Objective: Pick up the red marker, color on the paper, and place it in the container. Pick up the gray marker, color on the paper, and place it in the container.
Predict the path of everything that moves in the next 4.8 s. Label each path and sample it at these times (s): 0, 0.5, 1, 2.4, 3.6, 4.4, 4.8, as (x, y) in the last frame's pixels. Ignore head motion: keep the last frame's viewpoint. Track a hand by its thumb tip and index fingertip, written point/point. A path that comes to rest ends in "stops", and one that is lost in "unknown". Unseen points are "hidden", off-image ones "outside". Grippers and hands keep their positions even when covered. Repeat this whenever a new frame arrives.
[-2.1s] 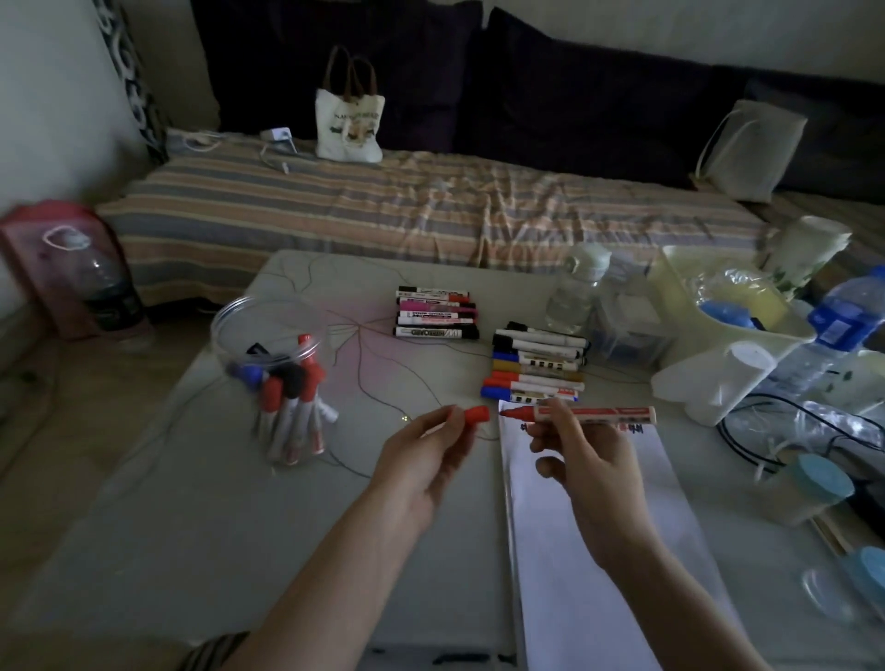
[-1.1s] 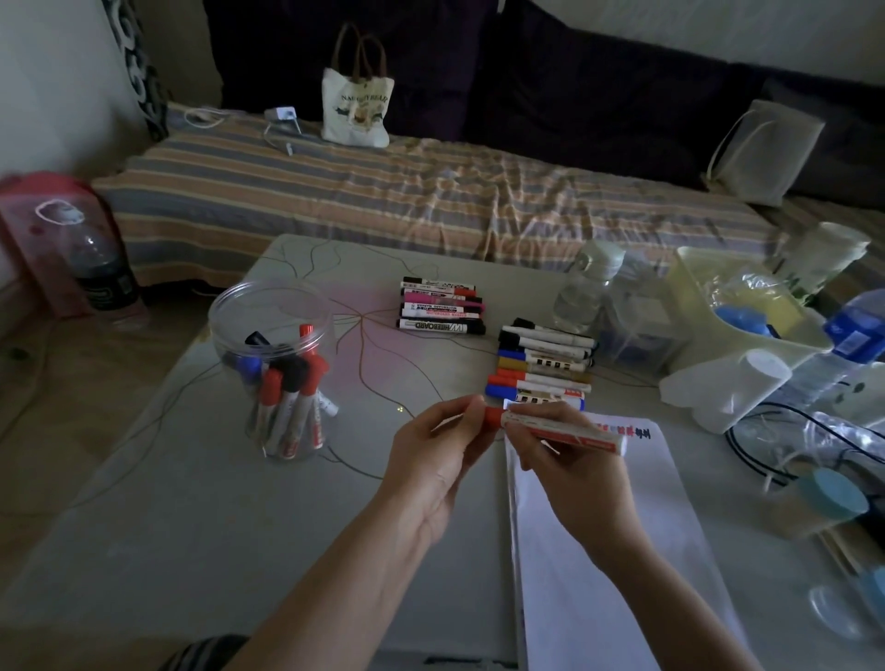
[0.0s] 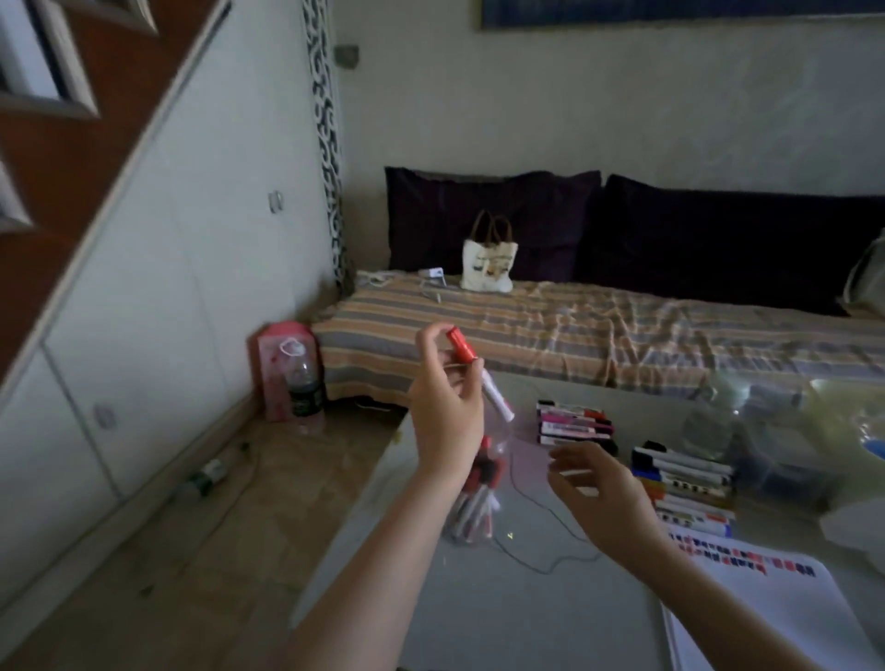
red marker with white barrel: (483, 376) (490, 406) (497, 477) stops
red marker cap: (460, 344) (488, 380) (501, 455) stops
gray marker with black ends: (575, 443) (575, 443) (575, 443) (670, 500) (717, 573) outside (847, 556)
black marker cap: (608, 447) (608, 447) (608, 447) (612, 502) (621, 499) hidden hidden
left hand: (481, 361)/(461, 332) (496, 389)/(488, 367) (594, 490)/(590, 475) (607, 495)/(609, 506) (620, 495)/(624, 492) (706, 595)/(685, 543) (712, 609)/(695, 553)
right hand: (547, 474)/(551, 461) (615, 518)/(610, 509) (624, 519)/(614, 506) (658, 492)/(658, 502) (717, 576)/(720, 598) (839, 558)/(817, 569) (784, 544)/(785, 556)

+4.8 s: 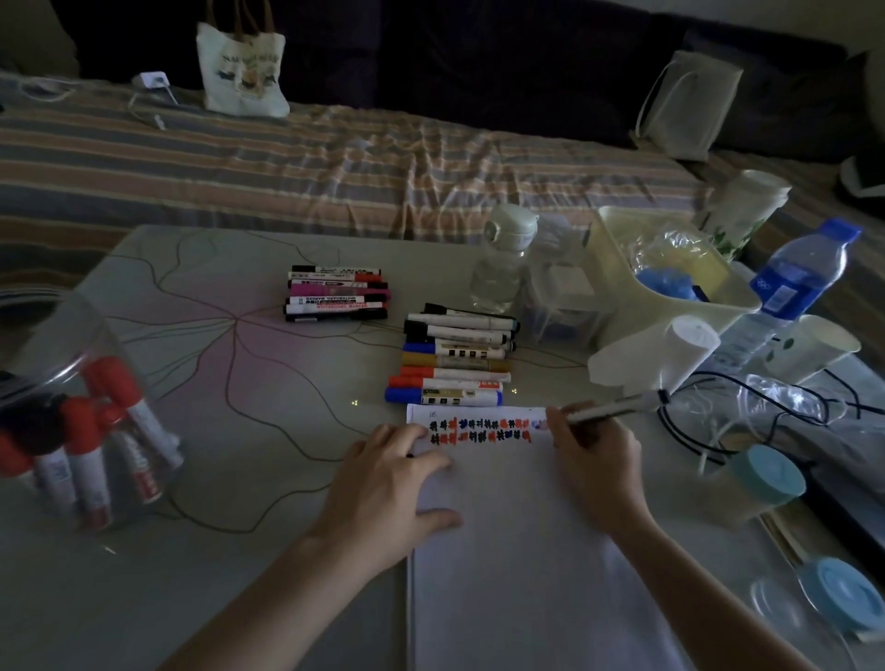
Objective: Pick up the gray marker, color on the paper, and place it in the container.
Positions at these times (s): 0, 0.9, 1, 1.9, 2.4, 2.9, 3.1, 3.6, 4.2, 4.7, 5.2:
gray marker with black ends: (608, 410) (595, 405) (592, 405) (617, 404) (570, 410) (471, 427) (470, 430) (467, 442) (285, 408) outside outside
black marker cap: hidden hidden hidden (409, 462) (404, 452) (363, 432) (363, 429) (371, 434) (230, 350) outside outside
left hand: (468, 511)/(459, 442) (468, 512)/(458, 441) (469, 513)/(458, 442) (418, 459)/(427, 439) (391, 445)/(390, 432) (336, 432)/(338, 430) (334, 426)/(336, 425) (358, 436)/(356, 434) (193, 365)/(172, 346) outside outside
right hand: (553, 407)/(552, 420) (545, 418)/(550, 424) (545, 419)/(548, 427) (562, 407)/(562, 414) (503, 402)/(485, 426) (407, 417)/(396, 439) (403, 419)/(394, 441) (391, 439)/(389, 444) (311, 488)/(310, 483) (191, 436)/(176, 431) (335, 476)/(318, 475)

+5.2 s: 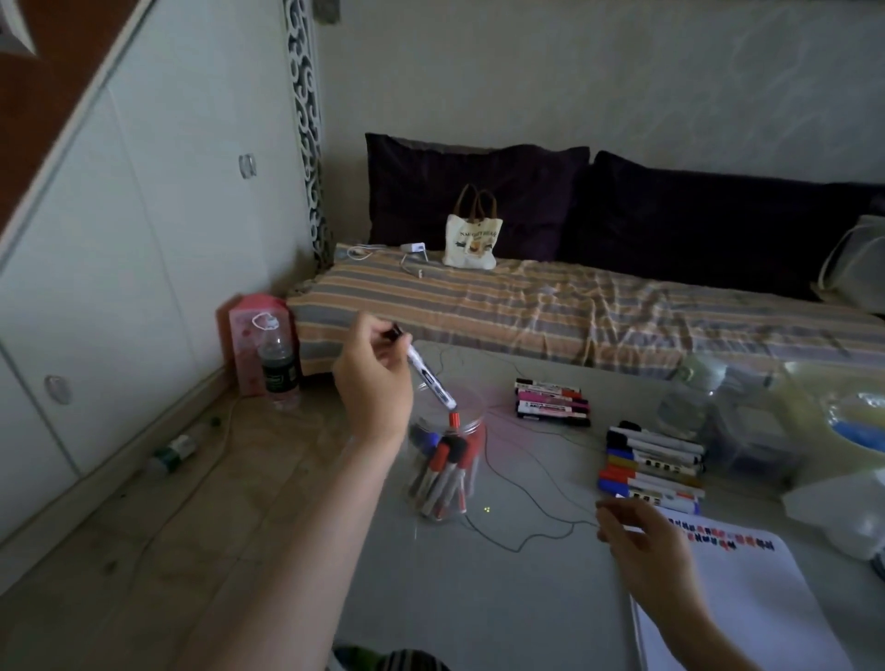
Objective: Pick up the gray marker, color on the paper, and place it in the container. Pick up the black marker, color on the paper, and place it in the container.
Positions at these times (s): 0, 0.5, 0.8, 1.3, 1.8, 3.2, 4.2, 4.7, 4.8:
gray marker with black ends: (425, 369) (464, 416) stops
black marker cap: (397, 333) (462, 398) stops
slim all-black marker: (553, 421) (553, 421) (553, 421) (568, 429) (588, 441) (776, 552) (788, 547) (823, 532) (806, 528)
slim black marker cap: hidden hidden hidden hidden (564, 455) (716, 549) (661, 526) (652, 571) (652, 570)
white marker with red print and red end: (552, 412) (552, 412) (552, 412) (545, 430) (558, 460) stops
white marker cap with black tip: hidden hidden hidden (527, 429) (532, 459) stops
left hand: (408, 334)/(397, 335) (545, 402)/(535, 409) (536, 512)/(528, 467) (547, 559)/(530, 518) (555, 489)/(542, 469) (706, 537)/(714, 558) (678, 524)/(675, 510) (686, 584)/(680, 538) (687, 586)/(682, 541)
right hand: (600, 515)/(595, 510) (590, 507)/(585, 500) (591, 472)/(581, 449) (560, 436)/(560, 421) (584, 438)/(591, 441) (738, 537)/(725, 556) (800, 535)/(790, 548) (787, 518)/(771, 519) (760, 516)/(753, 514)

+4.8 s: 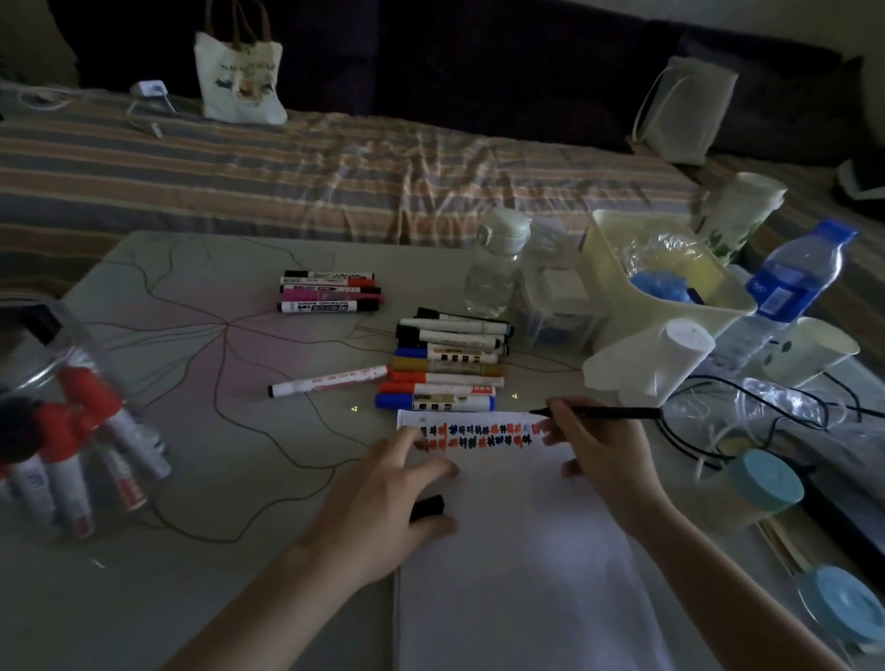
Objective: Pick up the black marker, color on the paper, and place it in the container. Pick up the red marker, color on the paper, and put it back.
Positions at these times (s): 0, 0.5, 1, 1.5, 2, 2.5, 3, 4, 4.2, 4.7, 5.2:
slim all-black marker: (597, 412) (595, 414) (592, 418) (597, 416) (617, 406) (520, 456) (435, 442) (322, 421) (222, 413) outside (97, 368)
slim black marker cap: (427, 508) (423, 508) (423, 508) (425, 507) (429, 493) (382, 462) (320, 441) (271, 394) (169, 366) outside (84, 356)
white marker cap with black tip: (283, 390) (283, 390) (283, 390) (283, 390) (283, 390) (283, 390) (283, 390) (283, 390) (283, 390) (283, 390) (278, 371)
left hand: (466, 519)/(467, 458) (466, 522)/(467, 461) (465, 522)/(467, 459) (468, 522)/(468, 456) (444, 491)/(449, 470) (345, 456)/(333, 454) (256, 442)/(258, 442) (215, 404)/(204, 386) (53, 399)/(20, 366) outside (251, 426)/(253, 406)
right hand: (553, 406)/(547, 404) (548, 416)/(549, 438) (547, 420)/(547, 439) (547, 420)/(550, 440) (562, 403)/(564, 421) (466, 449)/(453, 452) (358, 440)/(352, 452) (329, 489)/(322, 486) (212, 499)/(209, 493) (171, 435)/(157, 425) (340, 448)/(330, 432)

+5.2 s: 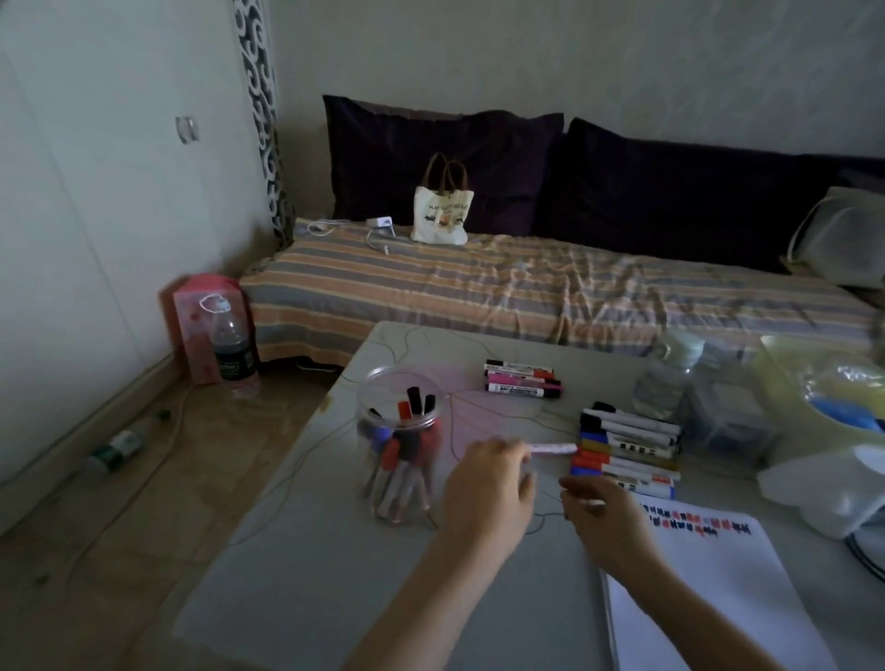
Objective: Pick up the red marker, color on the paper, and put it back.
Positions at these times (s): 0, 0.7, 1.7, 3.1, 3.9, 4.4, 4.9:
white marker with red print and red end: (548, 448) (517, 419) (660, 523) (802, 519) (787, 522) (790, 523) (806, 511)
white marker cap with black tip: (499, 434) (495, 414) (632, 501) hidden hidden hidden (602, 502)
left hand: (534, 465)/(531, 452) (532, 525)/(518, 493) (639, 501)/(661, 509) (651, 570)/(634, 503) (649, 571)/(632, 506) (648, 572)/(631, 506) (612, 503)/(619, 497)
right hand: (564, 497)/(557, 484) (512, 425)/(514, 424) (663, 526)/(645, 547) (753, 513)/(751, 531) (737, 523)/(742, 544) (742, 522)/(742, 540) (752, 500)/(747, 515)

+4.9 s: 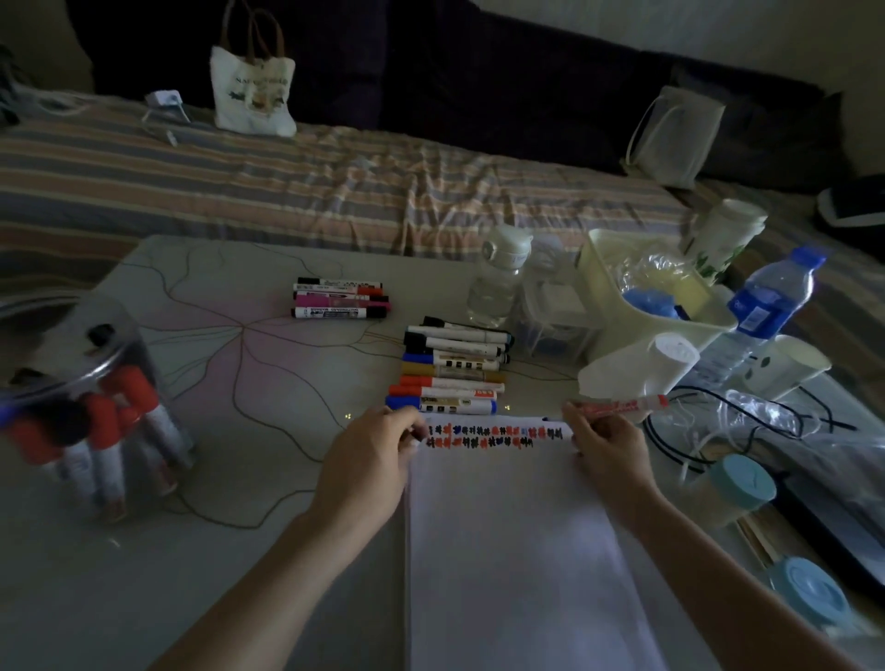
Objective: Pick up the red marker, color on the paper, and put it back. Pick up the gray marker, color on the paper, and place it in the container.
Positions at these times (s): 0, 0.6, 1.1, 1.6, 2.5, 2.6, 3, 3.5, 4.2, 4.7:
white marker with red print and red end: (610, 408) (427, 479) (363, 451) (380, 454) (388, 370) (349, 354) stops
white marker cap with black tip: (412, 436) (367, 425) (387, 423) (391, 424) (408, 377) (402, 377) (402, 377) (402, 377) hidden hidden
gray marker with black cap: (339, 313) (339, 313) (339, 313) (339, 313) (339, 313) (339, 313) (326, 312) (334, 354) (317, 366) (318, 392)
pink marker: (340, 302) (340, 302) (340, 302) (340, 302) (340, 302) (340, 302) (327, 302) (334, 340) (318, 352) (318, 352)
thin white marker with black cap: (340, 295) (340, 295) (340, 295) (340, 295) (340, 295) (340, 295) (326, 293) (325, 330) (323, 343) (323, 343)
white marker with red cap: (337, 288) (337, 288) (337, 288) (337, 288) (337, 288) (337, 288) (337, 288) (320, 286) (318, 333) (318, 333)
slim white marker with black cap: (339, 282) (339, 282) (339, 282) (339, 282) (339, 282) (339, 282) (339, 282) (320, 278) (317, 323) (317, 323)
left hand: (420, 436)/(429, 428) (354, 419)/(357, 414) (381, 418)/(380, 416) (390, 420)/(386, 414) (305, 438)/(298, 396) (307, 436)/(299, 394) (324, 481)/(306, 445) (328, 484)/(308, 446) (313, 483)/(304, 445) (300, 461)/(298, 429)
right hand: (565, 404)/(561, 420) (475, 422)/(462, 438) (439, 418)/(426, 429) (443, 420)/(423, 438) (449, 377)/(446, 352) (420, 350)/(405, 321) (343, 324)/(335, 279) (292, 330)/(326, 267) (327, 401)/(327, 369) (304, 406)/(315, 382)

